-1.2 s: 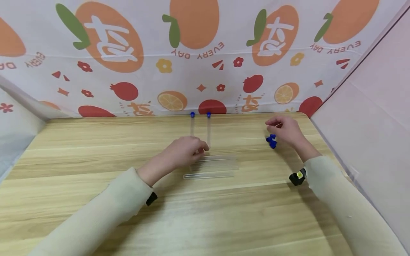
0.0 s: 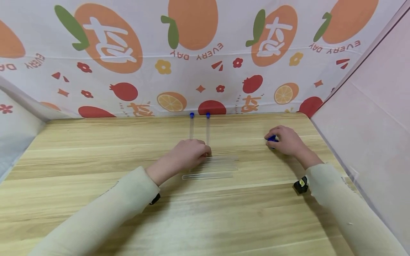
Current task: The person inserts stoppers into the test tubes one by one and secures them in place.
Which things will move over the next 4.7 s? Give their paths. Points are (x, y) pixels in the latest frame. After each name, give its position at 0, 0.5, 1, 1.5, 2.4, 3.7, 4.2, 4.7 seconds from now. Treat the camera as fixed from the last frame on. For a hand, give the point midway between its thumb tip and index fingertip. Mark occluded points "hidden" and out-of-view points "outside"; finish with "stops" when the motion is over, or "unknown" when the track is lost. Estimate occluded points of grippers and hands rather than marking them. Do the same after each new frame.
clear test tube: (215, 159) (215, 156) (213, 147) (208, 146) (207, 141) (209, 146) (206, 147) (205, 147)
blue stopper: (272, 138) (272, 137) hidden hidden (238, 120) (227, 122) (224, 124) (222, 125)
left hand: (197, 157) (196, 155) (194, 151) (192, 151) (191, 150) (195, 153) stops
right hand: (257, 140) (257, 139) (253, 130) (244, 122) (228, 114) (215, 121) (214, 121) (212, 123)

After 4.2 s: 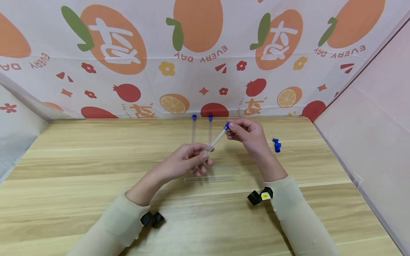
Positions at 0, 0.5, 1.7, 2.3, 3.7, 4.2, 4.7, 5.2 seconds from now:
clear test tube: (209, 149) (209, 149) (206, 150) (208, 152) (213, 147) (211, 148) (210, 143) (216, 138)
blue stopper: (227, 126) (225, 127) (222, 129) (221, 132) (227, 121) (221, 121) (212, 117) (218, 115)
left hand: (200, 155) (200, 154) (198, 154) (199, 156) (202, 154) (201, 151) (200, 142) (207, 135)
right hand: (218, 123) (215, 125) (212, 129) (212, 131) (219, 119) (211, 122) (207, 127) (210, 128)

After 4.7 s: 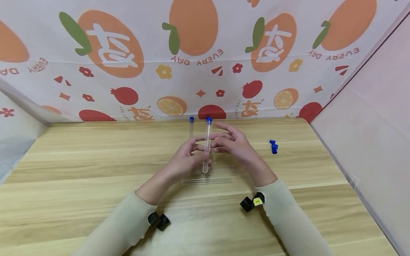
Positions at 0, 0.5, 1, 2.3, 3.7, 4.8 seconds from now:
clear test tube: (208, 146) (214, 141) (221, 140) stops
blue stopper: (209, 120) (216, 118) (221, 120) (217, 118) stops
left hand: (198, 145) (205, 139) (210, 136) (213, 129) (190, 142) (194, 171)
right hand: (204, 130) (208, 131) (215, 130) (213, 124) (248, 121) (262, 140)

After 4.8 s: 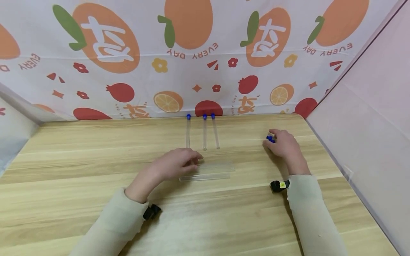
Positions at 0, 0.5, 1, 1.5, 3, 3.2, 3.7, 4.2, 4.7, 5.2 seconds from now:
clear test tube: (211, 165) (211, 165) (208, 166) (206, 165) (212, 143) (213, 148) (213, 153) (210, 156) stops
blue stopper: (270, 139) (268, 139) (260, 141) (253, 136) (236, 117) (235, 119) (230, 122) (225, 128) stops
blue stopper: hidden hidden hidden hidden (248, 144) (249, 149) (262, 162) stops
left hand: (188, 163) (183, 164) (177, 163) (176, 165) (197, 151) (199, 155) (203, 157) (203, 158) (203, 157) (204, 155)
right hand: (257, 135) (256, 140) (247, 142) (241, 138) (226, 114) (225, 115) (220, 120) (214, 125) stops

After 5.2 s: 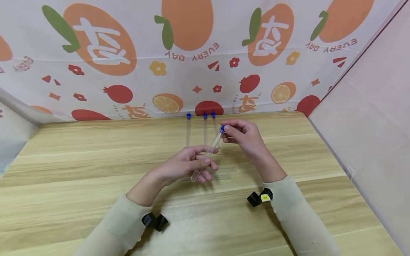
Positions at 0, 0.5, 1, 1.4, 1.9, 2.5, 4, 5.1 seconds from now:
clear test tube: (208, 156) (207, 157) (206, 157) (205, 157) (205, 158) (204, 157) (201, 157) (219, 142)
blue stopper: (223, 129) (222, 129) (220, 129) (219, 128) (219, 130) (218, 129) (215, 130) (221, 116)
left hand: (204, 156) (204, 156) (204, 156) (203, 155) (203, 157) (202, 155) (202, 150) (211, 136)
right hand: (212, 126) (212, 128) (210, 129) (209, 128) (209, 129) (207, 128) (206, 130) (217, 134)

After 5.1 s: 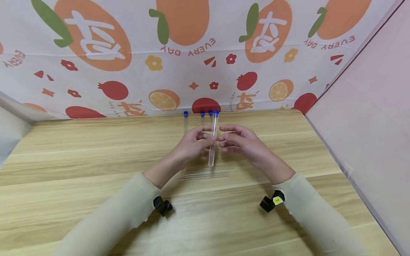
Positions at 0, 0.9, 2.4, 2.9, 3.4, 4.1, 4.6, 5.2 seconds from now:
clear test tube: (213, 140) (227, 130) (223, 126) (221, 129) stops
blue stopper: (216, 113) (224, 108) (220, 109) (218, 112) stops
clear test tube: (209, 169) (209, 169) (209, 169) (209, 169) (209, 169) (211, 169) (208, 160) (203, 151)
blue stopper: (251, 138) (251, 138) (251, 138) (251, 138) (251, 138) (253, 138) (252, 136) (242, 129)
left hand: (205, 133) (214, 122) (216, 118) (209, 121) (204, 155) (199, 167) (196, 161) (195, 151)
right hand: (212, 131) (220, 123) (216, 119) (237, 115) (238, 136) (239, 142) (237, 140) (229, 122)

